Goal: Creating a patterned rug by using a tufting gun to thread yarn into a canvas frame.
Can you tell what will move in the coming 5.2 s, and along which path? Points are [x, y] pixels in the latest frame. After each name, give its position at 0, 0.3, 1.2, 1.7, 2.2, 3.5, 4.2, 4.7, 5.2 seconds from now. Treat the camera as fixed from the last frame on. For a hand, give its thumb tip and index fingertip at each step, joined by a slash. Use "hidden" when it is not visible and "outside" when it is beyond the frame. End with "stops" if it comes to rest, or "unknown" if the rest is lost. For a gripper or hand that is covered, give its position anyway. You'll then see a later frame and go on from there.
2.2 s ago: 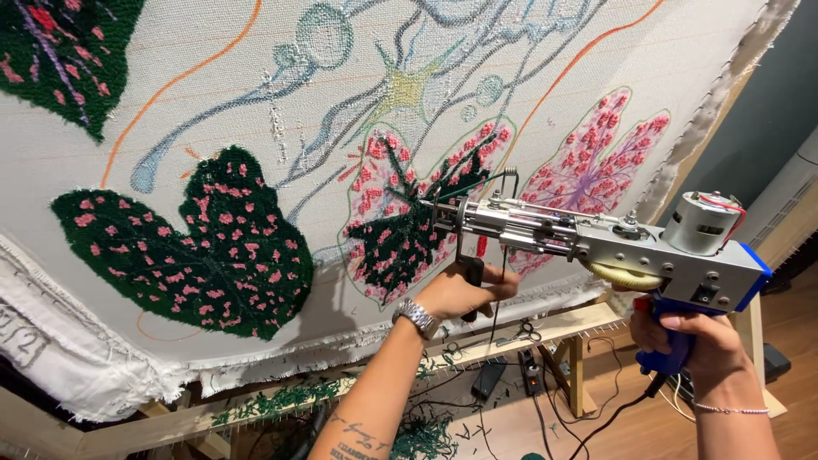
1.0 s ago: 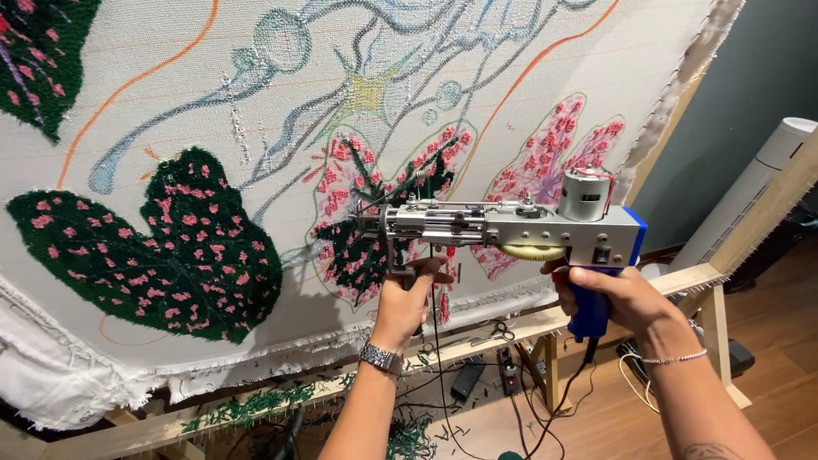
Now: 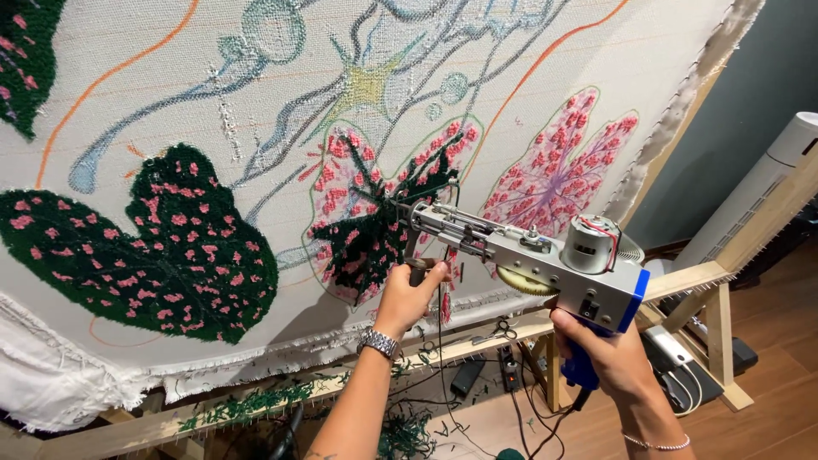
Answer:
silver and blue tufting gun: [537, 262] [520, 260] [468, 253] [474, 259] [486, 253] [566, 273] [562, 271] [558, 270] [533, 265]
left hand: [443, 265]/[445, 275] [431, 265]/[432, 279] [390, 241]/[391, 254] [392, 239]/[385, 258] [404, 240]/[408, 244] [455, 276]/[467, 276] [460, 282]/[468, 277] [452, 278]/[464, 274] [442, 281]/[449, 283]
right hand: [558, 317]/[563, 315] [541, 314]/[545, 311] [459, 304]/[472, 300] [464, 306]/[474, 308] [489, 305]/[499, 300] [595, 334]/[589, 325] [591, 329]/[580, 325] [586, 329]/[579, 328] [554, 321]/[553, 323]

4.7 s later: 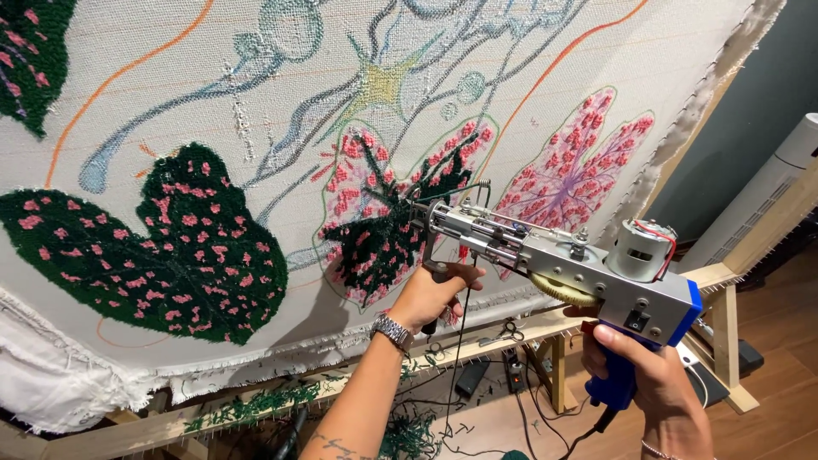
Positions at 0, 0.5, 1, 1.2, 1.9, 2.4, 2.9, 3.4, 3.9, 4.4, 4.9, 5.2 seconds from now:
silver and blue tufting gun: [575, 271] [549, 266] [535, 258] [519, 254] [491, 258] [493, 256] [529, 257] [578, 275] [600, 274] [585, 274] [578, 273] [574, 271]
left hand: [467, 278]/[478, 274] [455, 280]/[462, 282] [454, 270]/[457, 273] [449, 258]/[449, 264] [433, 242]/[431, 243] [428, 241]/[430, 236] [451, 256]/[449, 237] [485, 262]/[489, 250] [493, 271]/[501, 274] [467, 289]/[475, 294] [474, 278]/[488, 274] [468, 274]/[485, 275]
right hand: [604, 331]/[596, 330] [572, 323]/[570, 324] [551, 312]/[550, 313] [530, 307]/[525, 301] [488, 305]/[493, 312] [491, 300]/[497, 306] [547, 314]/[546, 307] [602, 335]/[599, 328] [629, 336]/[614, 316] [617, 334]/[602, 324] [609, 331]/[591, 324] [603, 328]/[590, 324]

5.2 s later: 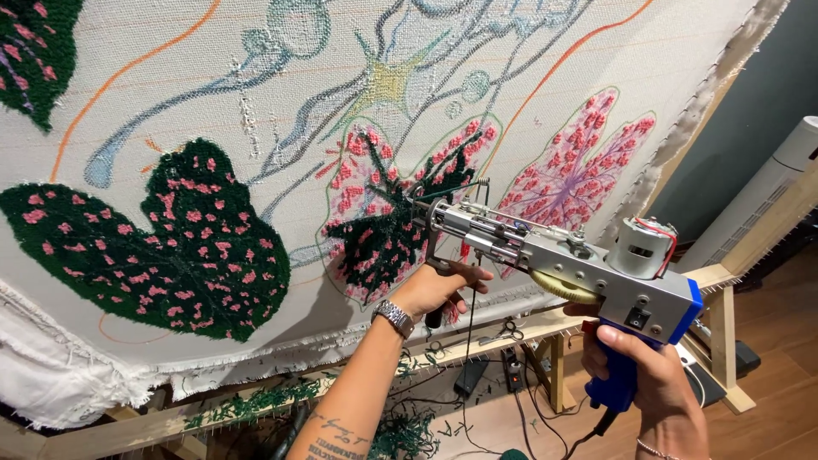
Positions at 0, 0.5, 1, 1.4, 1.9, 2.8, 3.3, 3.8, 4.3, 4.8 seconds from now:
silver and blue tufting gun: [576, 273] [555, 264] [528, 255] [482, 262] [485, 262] [518, 264] [587, 275] [607, 278] [604, 282] [595, 277]
left hand: [471, 275]/[487, 276] [469, 273]/[476, 277] [459, 257]/[465, 263] [438, 243]/[437, 248] [435, 242]/[435, 241] [440, 249]/[452, 236] [475, 265]/[490, 268] [493, 279]/[501, 281] [485, 294]/[490, 296] [497, 279]/[503, 282]
right hand: [605, 331]/[592, 326] [578, 321]/[571, 325] [544, 310]/[532, 302] [487, 320]/[498, 296] [486, 318]/[489, 311] [530, 323]/[536, 311] [614, 337]/[607, 327] [635, 343]/[622, 320] [638, 350]/[625, 328] [627, 340]/[606, 324]

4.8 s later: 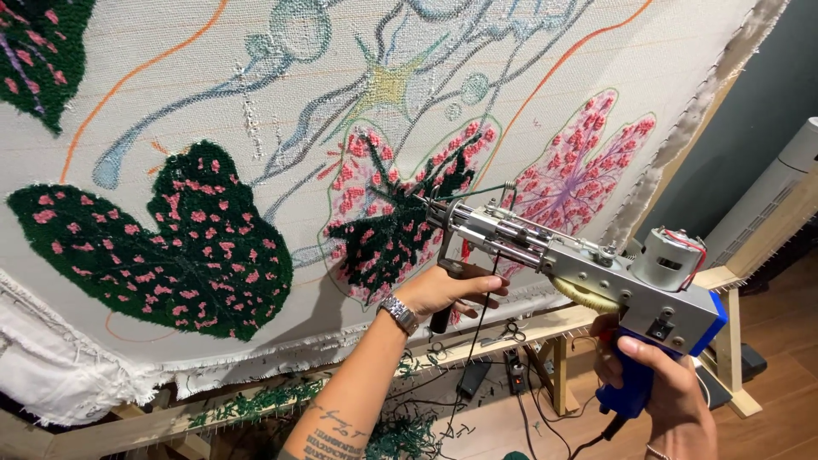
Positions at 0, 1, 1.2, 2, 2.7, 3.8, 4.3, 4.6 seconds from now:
silver and blue tufting gun: [594, 280] [553, 268] [546, 263] [501, 257] [536, 268] [551, 270] [511, 257] [498, 261]
left hand: [495, 281]/[501, 284] [464, 271]/[474, 274] [459, 267]/[469, 271] [440, 236]/[442, 236] [452, 257]/[469, 251] [463, 275]/[476, 274] [452, 243]/[458, 244] [439, 238]/[443, 241]
right hand: [626, 344]/[605, 327] [577, 325]/[571, 323] [565, 323]/[560, 322] [502, 314]/[504, 307] [551, 331]/[547, 311] [573, 331]/[570, 329] [515, 314]/[518, 309] [496, 313]/[496, 308]

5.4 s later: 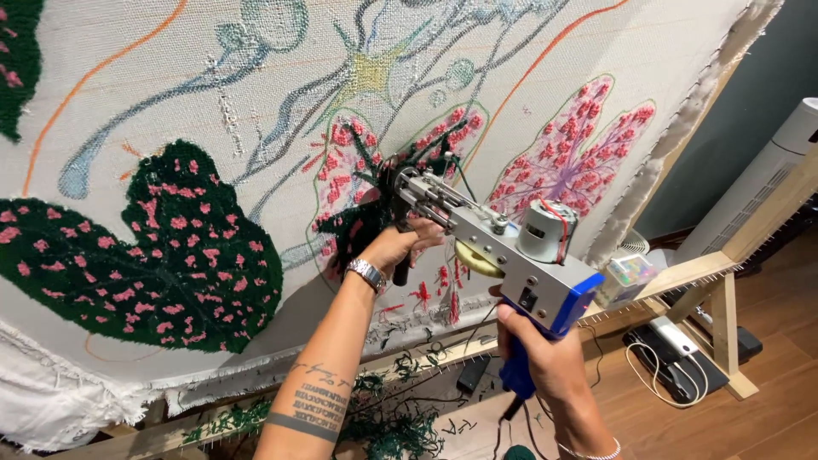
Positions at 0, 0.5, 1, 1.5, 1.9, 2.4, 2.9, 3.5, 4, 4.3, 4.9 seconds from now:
silver and blue tufting gun: [498, 254] [575, 274] [585, 272] [577, 271] [547, 261] [518, 251] [461, 255] [485, 258] [488, 258] [487, 253] [536, 253]
left hand: [430, 230]/[438, 225] [476, 263]/[488, 262] [483, 264]/[496, 262] [476, 263]/[490, 263] [464, 250]/[476, 259] [447, 237]/[459, 241] [418, 229]/[424, 231] [429, 228]/[430, 228] [432, 225]/[435, 218] [430, 221]/[431, 218] [448, 237]/[458, 232]
right hand: [503, 311]/[498, 298] [607, 338]/[599, 326] [617, 335]/[604, 323] [608, 331]/[596, 324] [576, 322]/[568, 321] [535, 308]/[522, 296] [462, 317]/[476, 290] [486, 319]/[486, 312] [490, 315]/[489, 307] [492, 313]/[489, 303] [555, 319]/[544, 294]

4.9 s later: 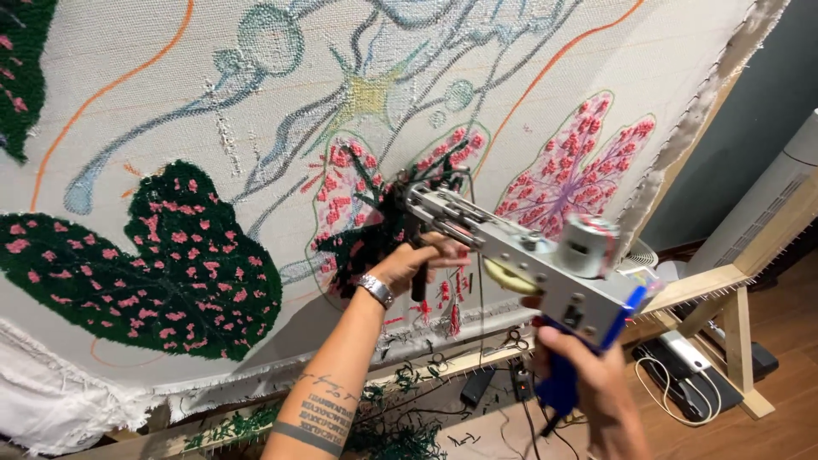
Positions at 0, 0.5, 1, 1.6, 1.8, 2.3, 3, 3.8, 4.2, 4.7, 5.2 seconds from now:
silver and blue tufting gun: [529, 266] [599, 283] [608, 281] [589, 281] [590, 279] [588, 281] [589, 277] [589, 281] [603, 287] [609, 289] [593, 277]
left hand: [443, 248]/[453, 244] [494, 276]/[509, 268] [417, 219]/[402, 214] [375, 206]/[371, 203] [391, 216]/[376, 207] [377, 212]/[370, 208] [383, 231]/[370, 224] [401, 217]/[390, 202] [409, 218]/[405, 207] [426, 255]/[421, 246] [471, 292]/[487, 273]
right hand: [545, 334]/[536, 308] [633, 353]/[619, 335] [639, 355]/[620, 321] [618, 351]/[605, 321] [617, 350]/[605, 320] [615, 352]/[602, 322] [617, 353]/[606, 319] [619, 358]/[601, 329] [639, 371]/[609, 332] [656, 373]/[629, 328] [649, 347]/[619, 315]

